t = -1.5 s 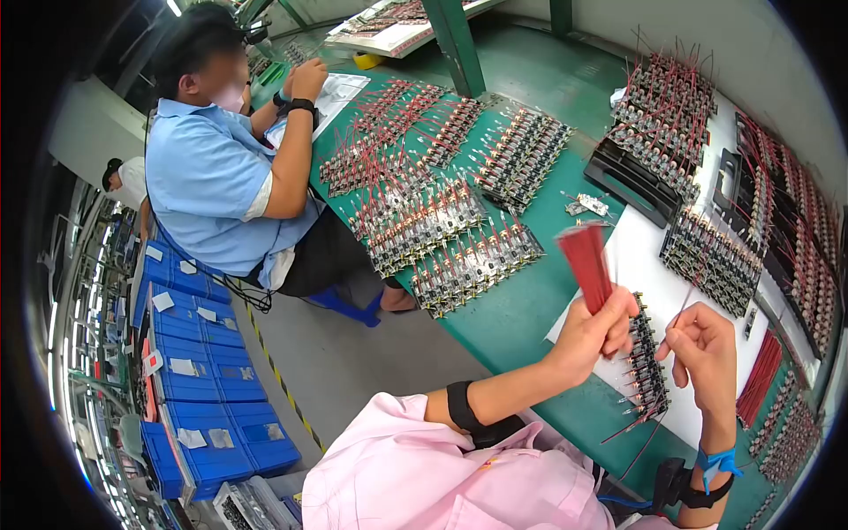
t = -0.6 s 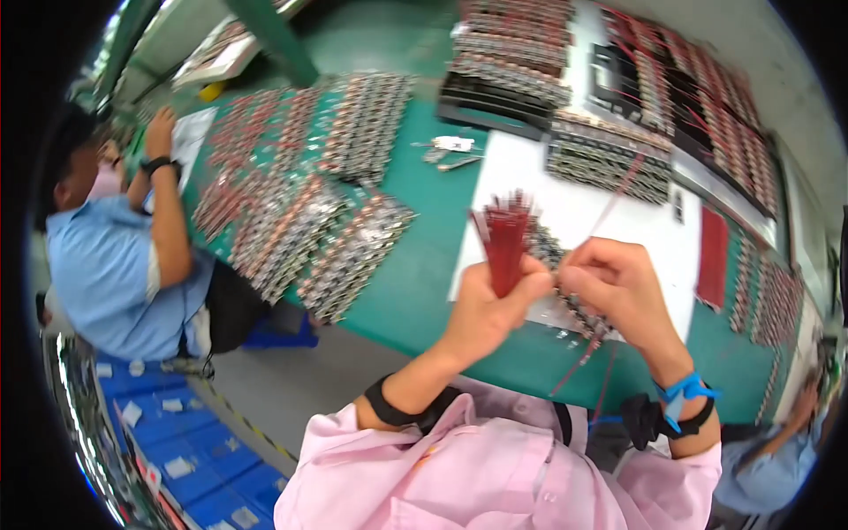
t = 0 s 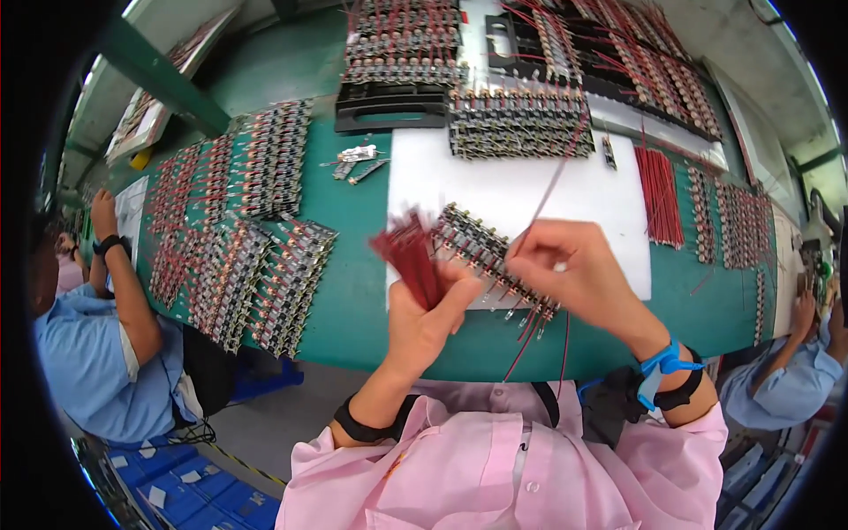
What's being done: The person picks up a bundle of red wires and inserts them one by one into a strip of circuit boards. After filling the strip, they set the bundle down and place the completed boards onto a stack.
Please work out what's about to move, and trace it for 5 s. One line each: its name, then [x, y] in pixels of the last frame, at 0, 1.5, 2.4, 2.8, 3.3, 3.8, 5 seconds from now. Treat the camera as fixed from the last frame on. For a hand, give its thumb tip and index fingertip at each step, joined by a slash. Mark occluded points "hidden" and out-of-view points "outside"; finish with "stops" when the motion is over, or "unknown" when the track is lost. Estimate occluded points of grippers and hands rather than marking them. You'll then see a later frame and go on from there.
bundle of red wires: [415, 265] [400, 365] [398, 365] [394, 362] [396, 358] [395, 361] [404, 378]
single red wire: [546, 196] [585, 212] [574, 214] [572, 207] [576, 214] [589, 218] [595, 219]
left hand: [472, 285]/[466, 294] [458, 331]/[435, 347] [457, 329]/[437, 345] [454, 329]/[434, 344] [450, 327]/[435, 344] [454, 328]/[431, 348] [460, 335]/[437, 346]
right hand: [517, 265]/[522, 267] [548, 260]/[550, 258] [550, 259]/[549, 254] [548, 259]/[549, 256] [546, 262]/[550, 259] [545, 264]/[551, 264] [550, 263]/[559, 264]

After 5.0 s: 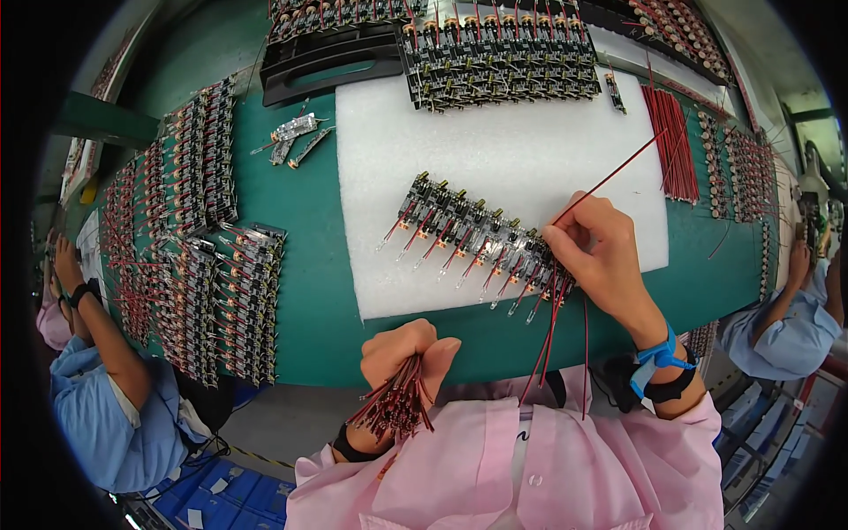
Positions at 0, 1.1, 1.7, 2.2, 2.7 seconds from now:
bundle of red wires: [396, 401] [383, 394] [372, 389] [372, 391] [382, 394]
single red wire: [607, 179] [603, 171] [607, 179] [611, 183] [604, 211]

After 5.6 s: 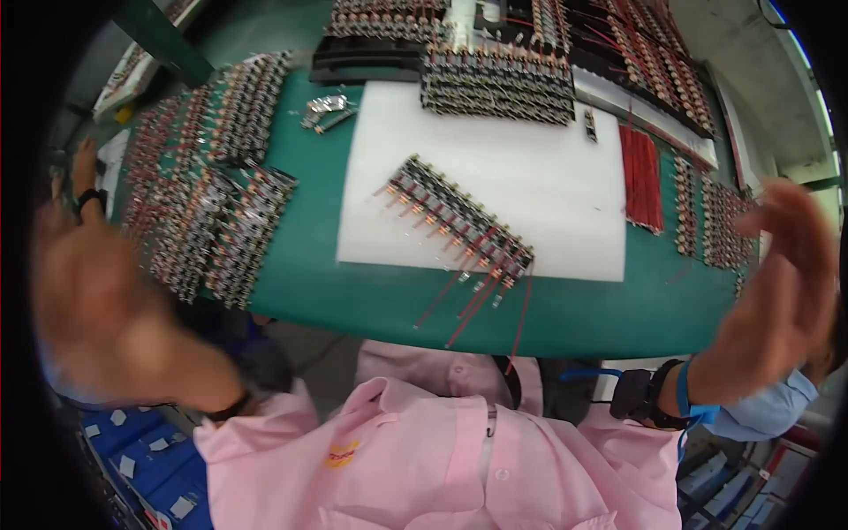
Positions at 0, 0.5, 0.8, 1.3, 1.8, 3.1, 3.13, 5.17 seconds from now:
bundle of red wires: hidden [340, 167] [329, 172] [330, 173] [322, 181] [352, 197] [350, 201] [342, 322]
single red wire: hidden hidden hidden [348, 143] [360, 119] [437, 111] [441, 109] hidden
right hand: [760, 270]/[764, 208] [409, 189]/[409, 185] [408, 186]/[412, 189] [417, 189]/[419, 190] [405, 190]/[417, 201] [416, 200]/[421, 203] [424, 201]/[429, 203] unknown

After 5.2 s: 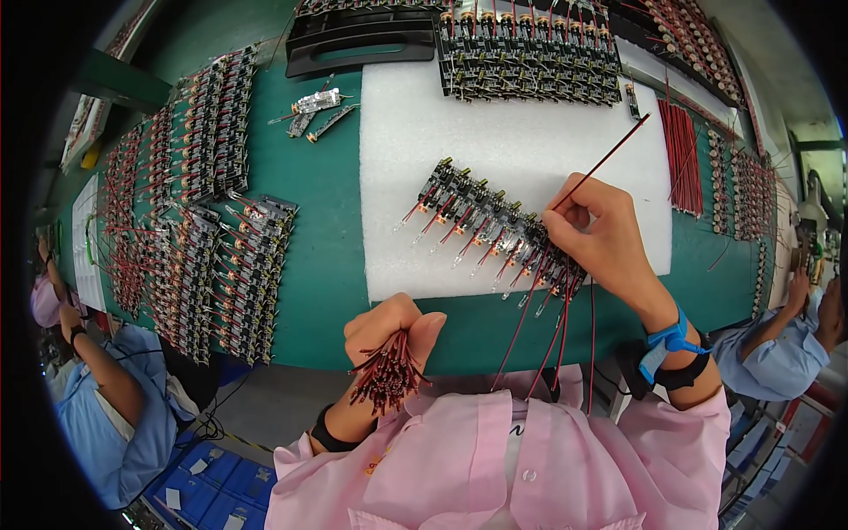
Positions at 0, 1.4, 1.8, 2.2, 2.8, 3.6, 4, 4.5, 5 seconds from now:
bundle of red wires: [387, 371] [420, 329] [414, 366] [298, 265] [385, 206] [416, 196] [422, 208] [356, 364] [379, 362]
single red wire: hidden [593, 150] [587, 161] [560, 320] [541, 330] stops
single red wire: hidden hidden hidden hidden hidden [507, 95] [501, 102] [541, 114] [558, 124]
left hand: [437, 318]/[416, 333] [435, 286]/[407, 318] [430, 304]/[413, 327] [364, 270]/[378, 286] [415, 177]/[457, 159] [476, 213]/[484, 214] [478, 230]/[473, 234] [429, 321]/[420, 334] [444, 320]/[423, 329]

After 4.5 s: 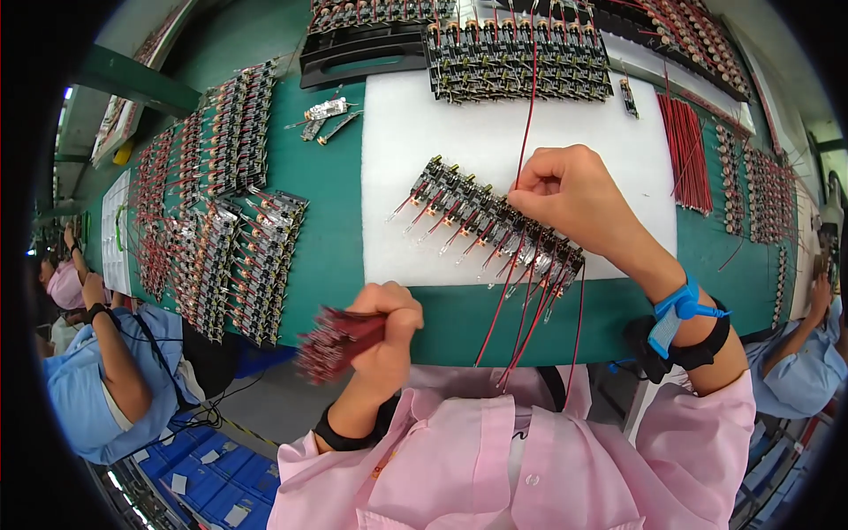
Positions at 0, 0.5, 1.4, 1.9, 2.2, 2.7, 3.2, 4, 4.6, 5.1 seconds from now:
bundle of red wires: [344, 341] [370, 344] [374, 347] [376, 349] [378, 351] [381, 351] [385, 351] [410, 350] [407, 348] [368, 318]
single red wire: [530, 113] [545, 121] [547, 117] [548, 119] [560, 131] [569, 133] [572, 138] [576, 144] [556, 176] [534, 273]
left hand: [415, 305]/[409, 319] [433, 308]/[416, 318] [433, 302]/[415, 320] unknown
right hand: [515, 198]/[527, 199] [520, 197]/[531, 201] [525, 196]/[538, 200] [527, 196]/[538, 198] [529, 201]/[531, 196] [529, 202]/[532, 199] [529, 200]/[534, 199] [530, 197]/[539, 200] [529, 201]/[533, 198] [534, 211]/[527, 203]

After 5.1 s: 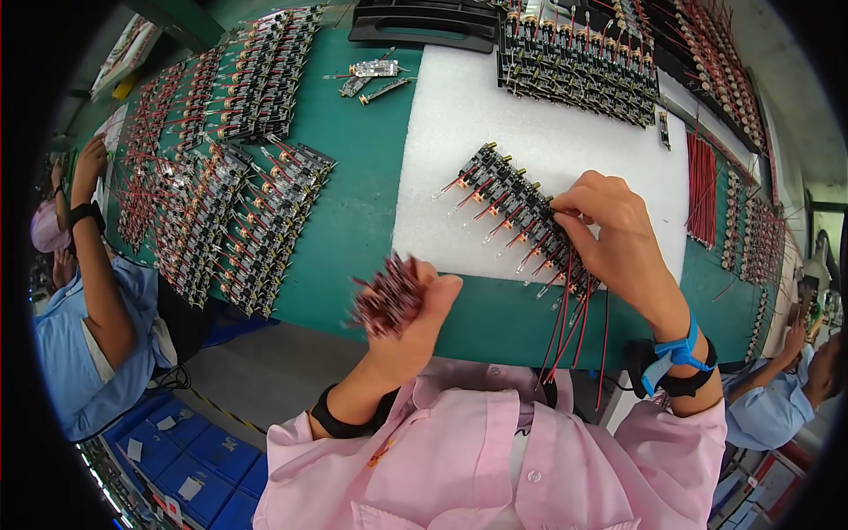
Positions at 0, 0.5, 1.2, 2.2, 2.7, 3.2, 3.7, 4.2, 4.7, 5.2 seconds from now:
bundle of red wires: [391, 299] [395, 203] [402, 168] [421, 164] [446, 177] [337, 279] [356, 325] [362, 325] [367, 331] [371, 335]
single red wire: [570, 276] [509, 286] stops
single red wire: hidden hidden [466, 120] [557, 75] [557, 93] [578, 96] [591, 123] [596, 140] [606, 155] [605, 204]
left hand: [451, 283]/[441, 295] [411, 182]/[451, 189] [451, 145]/[492, 138] [482, 186]/[487, 201] [491, 202]/[486, 210] [419, 252]/[409, 276] [428, 284]/[407, 306] [431, 280]/[408, 303] stops
right hand: [569, 215]/[566, 207] [574, 213]/[571, 205] [525, 184]/[541, 197] [521, 166]/[529, 176] [505, 197]/[508, 197] [543, 183]/[550, 187] [548, 190]/[557, 194] [551, 190]/[557, 193] [551, 191]/[557, 192] [555, 198]/[560, 196]

